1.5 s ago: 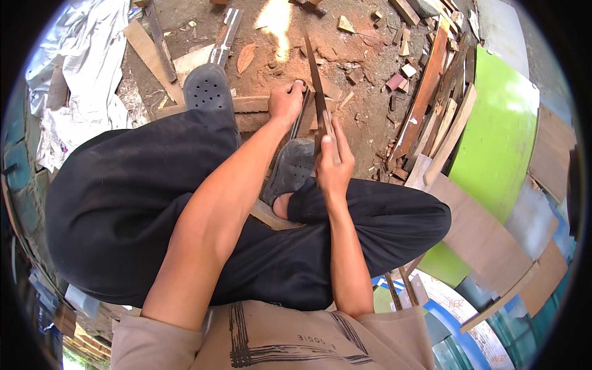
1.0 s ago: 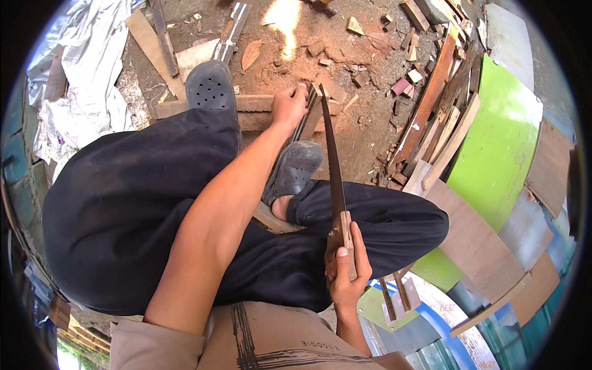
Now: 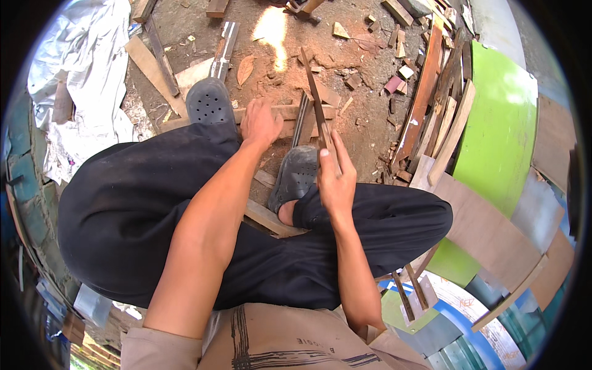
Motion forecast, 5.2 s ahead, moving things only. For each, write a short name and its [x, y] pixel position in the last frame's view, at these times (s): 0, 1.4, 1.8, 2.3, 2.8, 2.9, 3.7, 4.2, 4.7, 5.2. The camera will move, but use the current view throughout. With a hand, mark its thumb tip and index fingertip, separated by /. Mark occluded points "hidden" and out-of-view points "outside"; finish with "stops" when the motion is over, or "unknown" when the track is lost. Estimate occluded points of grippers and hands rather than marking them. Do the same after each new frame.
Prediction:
hand saw with wooden handle: [319, 111] [327, 162] [325, 90] [325, 121] [323, 159] [324, 115] [324, 121] [324, 111] [326, 106] [330, 162]
left hand: [282, 116]/[269, 99] [288, 119]/[283, 102] [297, 104]/[299, 96] [298, 89]/[297, 89] [293, 92]/[292, 91] [297, 90]/[296, 90] [300, 90]/[304, 100] [288, 90]/[290, 98] [289, 91]/[291, 100] [273, 94]/[277, 102]
right hand: [326, 153]/[334, 136] [330, 212]/[338, 193] [322, 127]/[332, 112] [324, 160]/[335, 141] [322, 199]/[334, 177] [319, 157]/[331, 138] [323, 162]/[332, 144] [324, 148]/[335, 131] [330, 146]/[337, 131] [336, 203]/[343, 182]

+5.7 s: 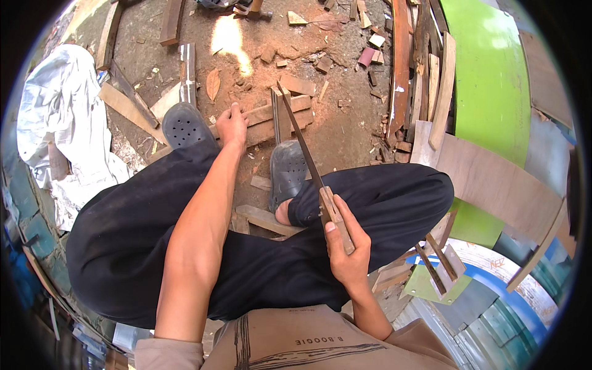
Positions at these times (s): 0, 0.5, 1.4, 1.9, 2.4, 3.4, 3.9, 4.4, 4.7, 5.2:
hand saw with wooden handle: [312, 168] [313, 179] [290, 96] [291, 88] [295, 96] [304, 138] [309, 159] [318, 179] [294, 103] [292, 91]
left hand: [237, 102]/[245, 108] [239, 101]/[247, 107] [243, 104]/[247, 111] [245, 103]/[251, 112] [245, 105]/[253, 113] [245, 108]/[252, 117] [242, 107]/[249, 116] [241, 111]/[247, 116] [247, 110]/[249, 115] [250, 114]/[245, 119]
right hand: [327, 218]/[333, 191] [324, 221]/[330, 194] [293, 127]/[301, 108] [293, 118]/[301, 102] [300, 135]/[308, 118] [316, 179]/[323, 157] [317, 203]/[327, 176] [333, 234]/[340, 206] [304, 141]/[312, 120] [302, 128]/[309, 111]

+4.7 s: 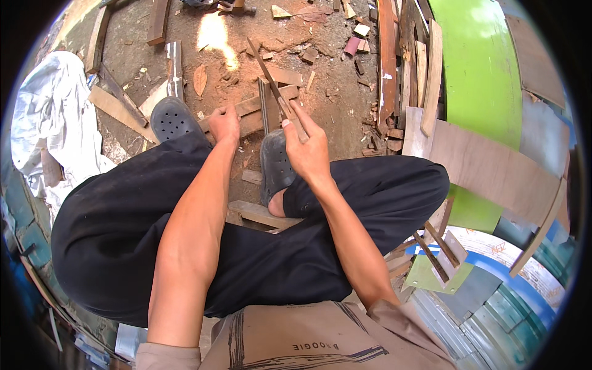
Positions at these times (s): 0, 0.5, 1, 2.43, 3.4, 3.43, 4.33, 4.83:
hand saw with wooden handle: [275, 90] [272, 78] [284, 116] [269, 78] [339, 153] [339, 151] [324, 182] [320, 176]
left hand: [231, 105]/[234, 110] [234, 109]/[230, 114] [233, 110]/[229, 117] [230, 90]/[227, 96] [261, 69]/[240, 38] [262, 77]/[245, 42] [250, 71]/[245, 71] [252, 77]/[249, 76]
right hand: [287, 126]/[294, 106] [285, 114]/[291, 97] [303, 156]/[308, 133] [278, 109]/[284, 93] [342, 213]/[352, 183] [342, 213]/[352, 183] [334, 245]/[342, 219] [333, 238]/[339, 212]

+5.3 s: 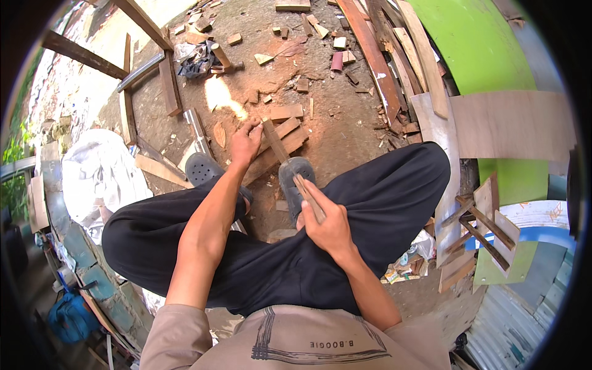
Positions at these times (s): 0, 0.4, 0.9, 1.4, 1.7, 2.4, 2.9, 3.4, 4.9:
hand saw with wooden handle: [291, 168] [289, 163] [290, 156] [285, 152] [293, 165] [294, 166] [292, 158] [294, 157] [284, 146]
left hand: [259, 126]/[256, 122] [265, 128]/[262, 125] [270, 126]/[267, 125] [269, 126]/[266, 125] [269, 126]/[265, 124] [266, 142]/[252, 132] [282, 169]/[254, 145] [282, 175]/[254, 146] [291, 130]/[273, 119]
right hand: [306, 203]/[308, 180] [313, 204]/[313, 181] [307, 183]/[307, 163] [300, 176]/[302, 164] [309, 189]/[311, 177] [312, 197]/[313, 186] [309, 191]/[312, 182] [312, 195]/[315, 186] [299, 162]/[302, 150]

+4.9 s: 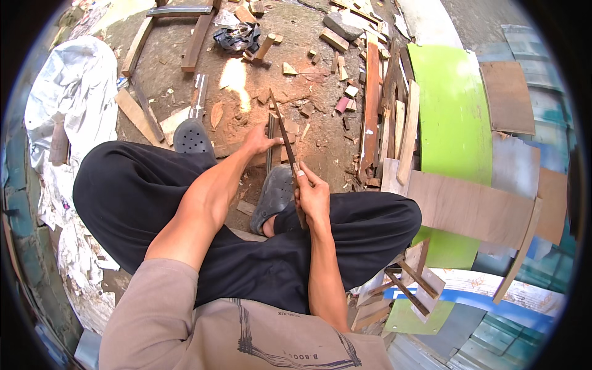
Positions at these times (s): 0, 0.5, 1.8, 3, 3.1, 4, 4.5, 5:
hand saw with wooden handle: [290, 153] [290, 157] [291, 167] [290, 174] [286, 151] [288, 162] [287, 161] [288, 167]
left hand: [286, 142]/[271, 125] [280, 148]/[263, 122] [270, 122]/[267, 118] [275, 125]/[272, 121] stops
right hand: [299, 171]/[301, 163] [300, 182]/[301, 173] [302, 202]/[301, 192] [300, 212]/[300, 203] [293, 180]/[294, 172] [296, 198]/[296, 190] [293, 195]/[295, 187] [295, 203]/[296, 196]

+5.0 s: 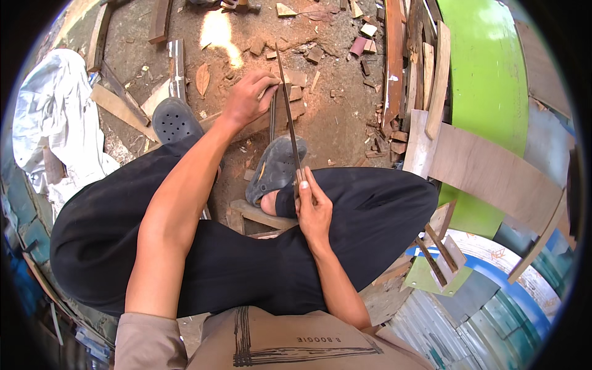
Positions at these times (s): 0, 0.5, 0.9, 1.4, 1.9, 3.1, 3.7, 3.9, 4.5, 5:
hand saw with wooden handle: [292, 136] [292, 95] [291, 87] [286, 87] [283, 106] [292, 133] [285, 87] [290, 129] [295, 134] [296, 127]
left hand: [275, 87]/[277, 81] [284, 95]/[274, 74] [290, 111]/[274, 91] [290, 110]/[276, 88] [271, 83]/[268, 79] [266, 84]/[263, 82] [269, 84]/[267, 81] [269, 84]/[267, 81] [276, 85]/[274, 80] [282, 89]/[280, 84]
right hand: [304, 183]/[305, 170] [300, 124]/[301, 116] [302, 111]/[302, 102] [300, 116]/[302, 104] [296, 145]/[300, 131] [305, 181]/[303, 168] [296, 146]/[297, 134] [305, 173]/[304, 160] [312, 184]/[308, 175] [309, 171]/[307, 162]

